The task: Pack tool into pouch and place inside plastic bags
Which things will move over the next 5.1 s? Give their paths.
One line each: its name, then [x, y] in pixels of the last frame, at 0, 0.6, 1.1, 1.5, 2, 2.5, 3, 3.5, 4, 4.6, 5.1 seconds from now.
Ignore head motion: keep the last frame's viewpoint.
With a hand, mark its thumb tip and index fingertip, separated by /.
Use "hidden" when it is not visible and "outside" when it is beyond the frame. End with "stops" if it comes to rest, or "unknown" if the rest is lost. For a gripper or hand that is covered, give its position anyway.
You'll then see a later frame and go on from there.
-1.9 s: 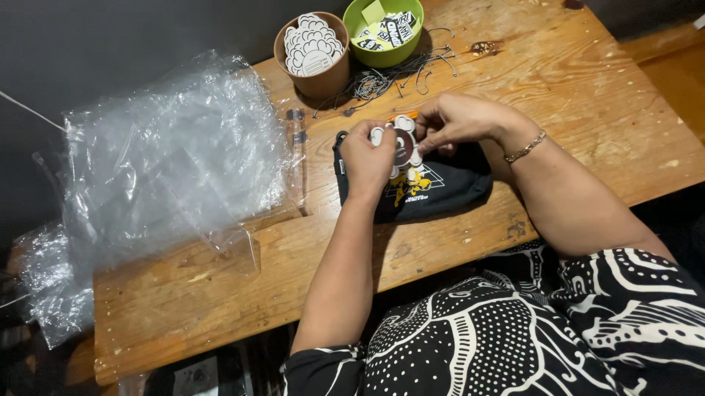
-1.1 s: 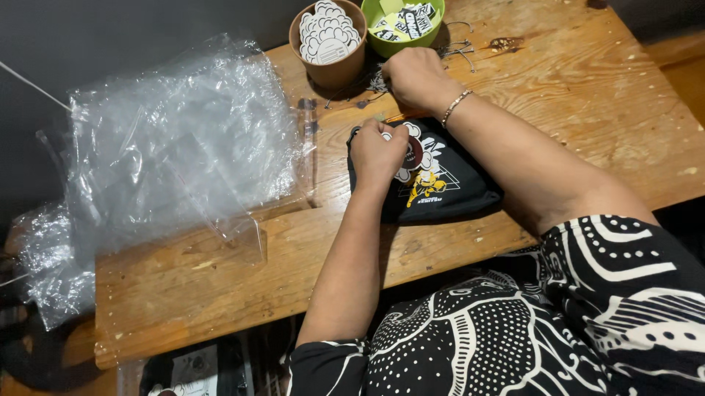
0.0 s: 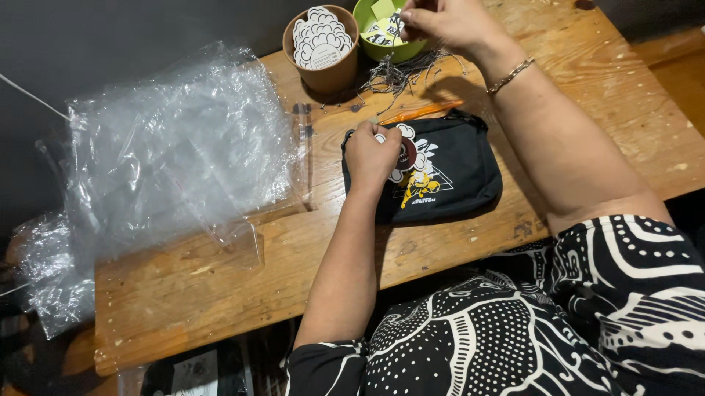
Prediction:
maroon and white skull-and-crossbones hang tag: [404, 154] [402, 153] [408, 150] [405, 152] [409, 154] [408, 152] [407, 147] [408, 143] [414, 140] [417, 141] [410, 138]
thin grey tag string: [394, 38] [398, 52] [386, 117] [416, 125] [374, 122] [383, 117] [412, 112] [415, 115] [414, 116] [408, 119] [404, 113]
left hand: [392, 133]/[386, 139] [387, 134]/[379, 124] [388, 104]/[406, 137] [387, 118]/[399, 140] [390, 124]/[391, 149] [401, 129]/[403, 141] [398, 129]/[397, 125] [402, 124]/[397, 120] [401, 123]/[400, 117] [401, 126]/[405, 117] [398, 123]/[397, 109]
right hand: [403, 14]/[401, 19] [412, 25]/[397, 25] [414, 123]/[410, 125] [461, 122]/[460, 125] [390, 112]/[384, 103] [389, 99]/[389, 98] [424, 109]/[420, 107] [421, 111]/[406, 106] [415, 115]/[417, 116] [406, 120]/[404, 114] [407, 117]/[408, 113]

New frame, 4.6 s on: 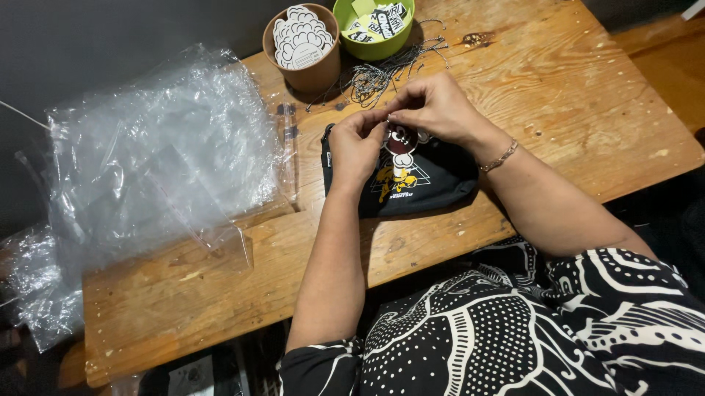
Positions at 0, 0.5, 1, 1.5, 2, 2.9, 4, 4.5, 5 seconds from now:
maroon and white skull-and-crossbones hang tag: [401, 139] [395, 136] [395, 134] [394, 134] [394, 133] [393, 136] [398, 137] [401, 151] [409, 154]
thin grey tag string: [391, 117] [387, 110] [389, 107] [384, 109] [383, 109] [388, 108] [389, 113] [378, 124] [375, 126]
left hand: [385, 123]/[388, 114] [382, 120]/[380, 107] [383, 120]/[377, 105] [382, 117]/[378, 109] [382, 117]/[377, 108] [386, 118]/[383, 109] [384, 121]/[383, 110] [362, 117]/[358, 103] [348, 111]/[341, 98]
right hand: [389, 118]/[387, 112] [390, 115]/[391, 110] [392, 111]/[393, 106] [389, 109]/[385, 107] [395, 108]/[383, 106] [393, 114]/[396, 112] [389, 114]/[389, 107] [387, 139]/[386, 130] [398, 142]/[395, 133]

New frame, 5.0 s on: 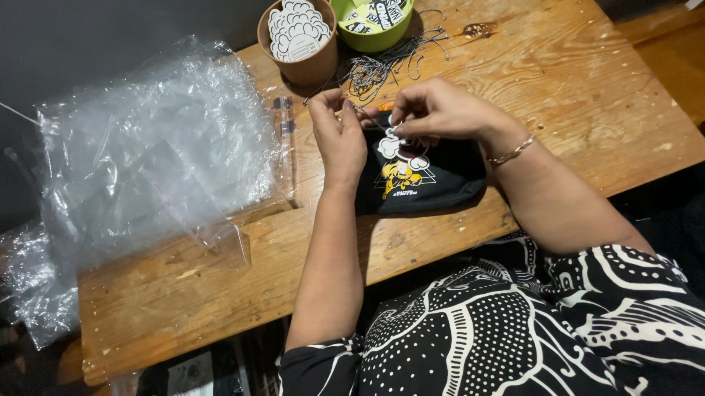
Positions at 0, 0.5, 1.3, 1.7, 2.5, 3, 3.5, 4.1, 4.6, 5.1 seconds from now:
maroon and white skull-and-crossbones hang tag: [409, 148] [407, 149] [407, 148] [407, 149] [406, 144] [410, 144] [429, 153] [450, 162] [442, 142] [439, 142]
thin grey tag string: [373, 120] [390, 125] [381, 107] [391, 103] [380, 104] [380, 111] [466, 72] [392, 127] [412, 101] [415, 98]
left hand: [346, 105]/[339, 91] [375, 105]/[375, 98] [379, 111]/[381, 97] [386, 108]/[389, 103] [371, 104]/[370, 95] [367, 103]/[366, 94] [399, 139]/[378, 125] [375, 126]/[369, 126] [340, 145]/[347, 134] [405, 108]/[396, 106]
right hand: [397, 137]/[394, 128] [414, 123]/[383, 121] [384, 106]/[384, 106] [390, 93]/[394, 93] [381, 101]/[383, 103] [383, 116]/[386, 118] [468, 78]/[475, 80] [398, 130]/[401, 134] [411, 98]/[415, 104] [414, 93]/[416, 96]

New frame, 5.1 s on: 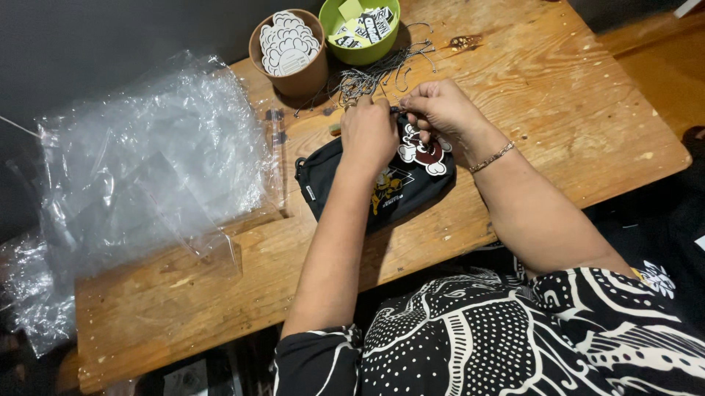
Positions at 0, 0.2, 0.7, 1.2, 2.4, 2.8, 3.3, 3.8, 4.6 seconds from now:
maroon and white skull-and-crossbones hang tag: [426, 152] [428, 152] [425, 152] [429, 151] [440, 155] [454, 156] [452, 162] [448, 160] hidden
thin grey tag string: [402, 110] [404, 108] [400, 111] [404, 111] [402, 109] [399, 112] [387, 118] [380, 126] [378, 126]
left hand: [393, 119]/[385, 117] [400, 118]/[395, 108] [399, 119]/[384, 121] [396, 126]/[386, 129] [390, 116]/[387, 106] [386, 112]/[381, 100] [380, 123]/[360, 104] [366, 124]/[354, 109] [367, 124]/[348, 109]
right hand: [401, 105]/[403, 108] [400, 103]/[404, 107] [400, 105]/[402, 108] [402, 106]/[404, 109] [403, 115]/[402, 114] [405, 116]/[405, 118] [395, 117]/[395, 114] [387, 131]/[391, 129] [383, 130]/[385, 125]

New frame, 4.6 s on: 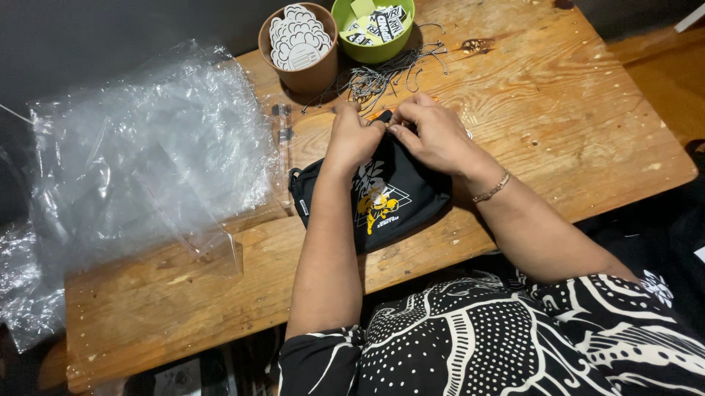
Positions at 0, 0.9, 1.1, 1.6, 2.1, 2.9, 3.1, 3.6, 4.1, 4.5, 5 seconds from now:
thin grey tag string: [388, 126] [395, 139] [394, 136] [389, 133] [389, 135] [389, 136] [388, 136] [390, 137] [392, 138] [391, 135] [394, 127]
left hand: [377, 123]/[357, 108] [377, 130]/[366, 119] [370, 131]/[362, 118] [369, 132]/[369, 120] [367, 141]/[368, 129] [373, 139]/[384, 135] [373, 143]/[379, 140] [377, 136]/[373, 143] [381, 144]/[376, 147] [383, 143]/[376, 146] [380, 134]/[372, 141]
right hand: [393, 131]/[395, 126] [405, 151]/[410, 153] [404, 151]/[410, 152] [403, 150]/[409, 152] [404, 156]/[408, 157] [398, 155]/[403, 156] [400, 156]/[405, 154] [399, 159]/[405, 158] [400, 161]/[405, 159] [403, 159]/[407, 157] [409, 149]/[414, 146]

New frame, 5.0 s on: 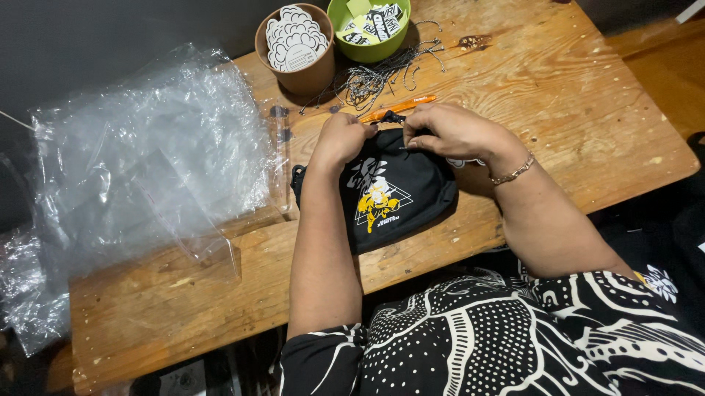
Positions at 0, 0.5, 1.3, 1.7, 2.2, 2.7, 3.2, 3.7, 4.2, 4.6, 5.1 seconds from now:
maroon and white skull-and-crossbones hang tag: [463, 161] hidden hidden hidden hidden [460, 133] [460, 133] [460, 133] [460, 133] [460, 133] hidden
thin grey tag string: [391, 126] [393, 121] [387, 112] [385, 110] [389, 112] [387, 117] [384, 118] [380, 118] [380, 120] [380, 118] [385, 111]
left hand: [378, 134]/[370, 141] [377, 127]/[375, 138] [380, 114]/[378, 117] [380, 115]/[378, 117] [385, 117]/[382, 122] [384, 120]/[382, 124] [380, 123]/[381, 124] [377, 126]/[379, 125] [384, 124]/[380, 114] [372, 118]/[372, 104] [371, 119]/[380, 110]
right hand: [407, 148]/[412, 145] [410, 129]/[413, 126] [399, 116]/[390, 111] [391, 113]/[388, 105] [388, 114]/[394, 111] [394, 119]/[395, 116] [390, 118]/[389, 115] [386, 120]/[387, 117] [386, 122]/[386, 119] [389, 120]/[388, 111] [394, 111]/[376, 110]

